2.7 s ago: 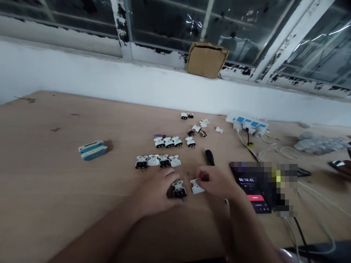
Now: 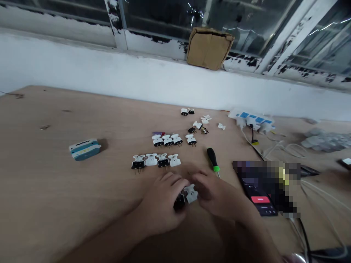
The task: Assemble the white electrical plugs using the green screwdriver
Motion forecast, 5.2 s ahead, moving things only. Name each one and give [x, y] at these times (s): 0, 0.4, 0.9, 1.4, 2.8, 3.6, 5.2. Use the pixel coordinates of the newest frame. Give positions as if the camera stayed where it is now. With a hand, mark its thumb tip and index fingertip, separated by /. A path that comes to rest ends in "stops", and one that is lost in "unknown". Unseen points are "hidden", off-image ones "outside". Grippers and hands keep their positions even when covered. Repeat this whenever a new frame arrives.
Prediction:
white plug body with black pin block: [180, 200] [181, 198] [180, 198] [178, 198] [136, 189] [137, 186] [134, 185]
white plug cover: [191, 194] [192, 193] [189, 195] [189, 194] [151, 191] [153, 187] [148, 182]
white plug body with black pin block: [191, 141] [191, 141] [191, 141] [191, 141] [191, 141] [191, 141] [191, 158]
white plug cover: [191, 138] [191, 138] [191, 138] [191, 138] [191, 138] [191, 138] [190, 154]
left hand: [182, 206]/[191, 191] [185, 203]/[191, 192] [184, 202]/[190, 191] [182, 202]/[185, 201] [151, 212]/[154, 194] [155, 208]/[153, 186] unknown
right hand: [200, 195]/[192, 188] [199, 185]/[198, 188] [195, 187]/[195, 190] [193, 173]/[192, 180] [186, 189]/[182, 193] [184, 192]/[182, 197] [190, 162]/[187, 158]

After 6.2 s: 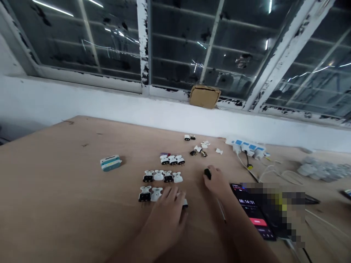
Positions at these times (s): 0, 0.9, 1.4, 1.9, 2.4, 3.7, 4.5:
green and black screwdriver: [215, 194] [189, 183] [185, 186] [189, 191] [187, 191] [189, 191] hidden
left hand: [181, 209]/[187, 194] [185, 211]/[186, 192] [186, 211]/[186, 195] [188, 214]/[191, 198] [189, 214]/[190, 196] [188, 215]/[193, 190] [190, 216]/[193, 191]
right hand: [206, 174]/[206, 168] [207, 175]/[212, 161] [203, 179]/[209, 165] [210, 183]/[213, 173] [209, 183]/[208, 175] [210, 183]/[210, 170] unknown

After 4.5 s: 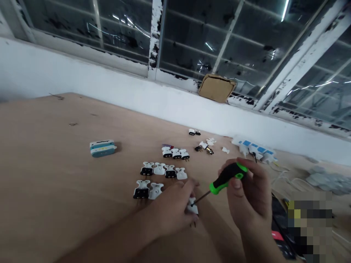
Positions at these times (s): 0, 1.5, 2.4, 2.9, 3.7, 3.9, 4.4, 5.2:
left hand: [196, 222]/[200, 191] [195, 221]/[201, 196] [197, 223]/[199, 200] [197, 221]/[200, 200] [196, 223]/[199, 197] stops

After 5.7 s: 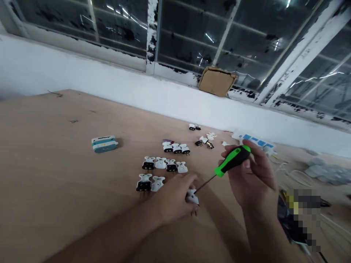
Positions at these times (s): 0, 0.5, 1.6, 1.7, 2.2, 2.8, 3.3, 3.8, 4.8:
green and black screwdriver: [219, 172] [224, 175] [234, 173] stops
white plug body with black pin block: [192, 199] [193, 202] [192, 201] [191, 202] [192, 200] [192, 199] [188, 189] [188, 189] [185, 185]
white plug cover: [192, 197] [193, 199] [192, 198] [191, 199] [192, 197] [191, 196] [188, 186] [188, 186] [192, 182]
left hand: [197, 212]/[198, 189] [196, 210]/[194, 202] [194, 209]/[190, 198] [194, 209]/[189, 199] [194, 210]/[190, 197] [193, 206]/[188, 193] [188, 193]/[191, 185] [187, 192]/[188, 187] [192, 188]/[196, 171]
right hand: [242, 159]/[246, 144] [214, 153]/[212, 149] [199, 165]/[196, 166] [198, 168]/[194, 170] [197, 192]/[197, 191] [193, 198]/[190, 195] [195, 187]/[192, 186] [193, 186]/[192, 184] [195, 175]/[196, 176]

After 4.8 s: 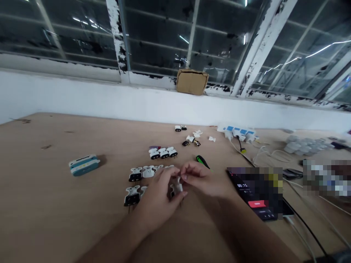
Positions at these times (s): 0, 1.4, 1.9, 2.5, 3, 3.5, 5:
white plug body with black pin block: [173, 190] [177, 192] [177, 195] [179, 197] [170, 193] [169, 194] [160, 193]
white plug cover: [179, 185] [188, 184] [189, 185] [189, 180] [186, 184] [191, 179] [171, 188]
left hand: [181, 190]/[182, 174] [179, 195]/[179, 199] [177, 197]/[179, 202] [179, 201]/[181, 207] [171, 195]/[170, 201] [169, 196]/[167, 201] [159, 197]/[162, 189]
right hand: [180, 178]/[182, 178] [190, 180]/[185, 180] [188, 177]/[184, 180] [184, 182]/[181, 183] [183, 189]/[181, 193] [184, 188]/[181, 183] [172, 193]/[165, 187]

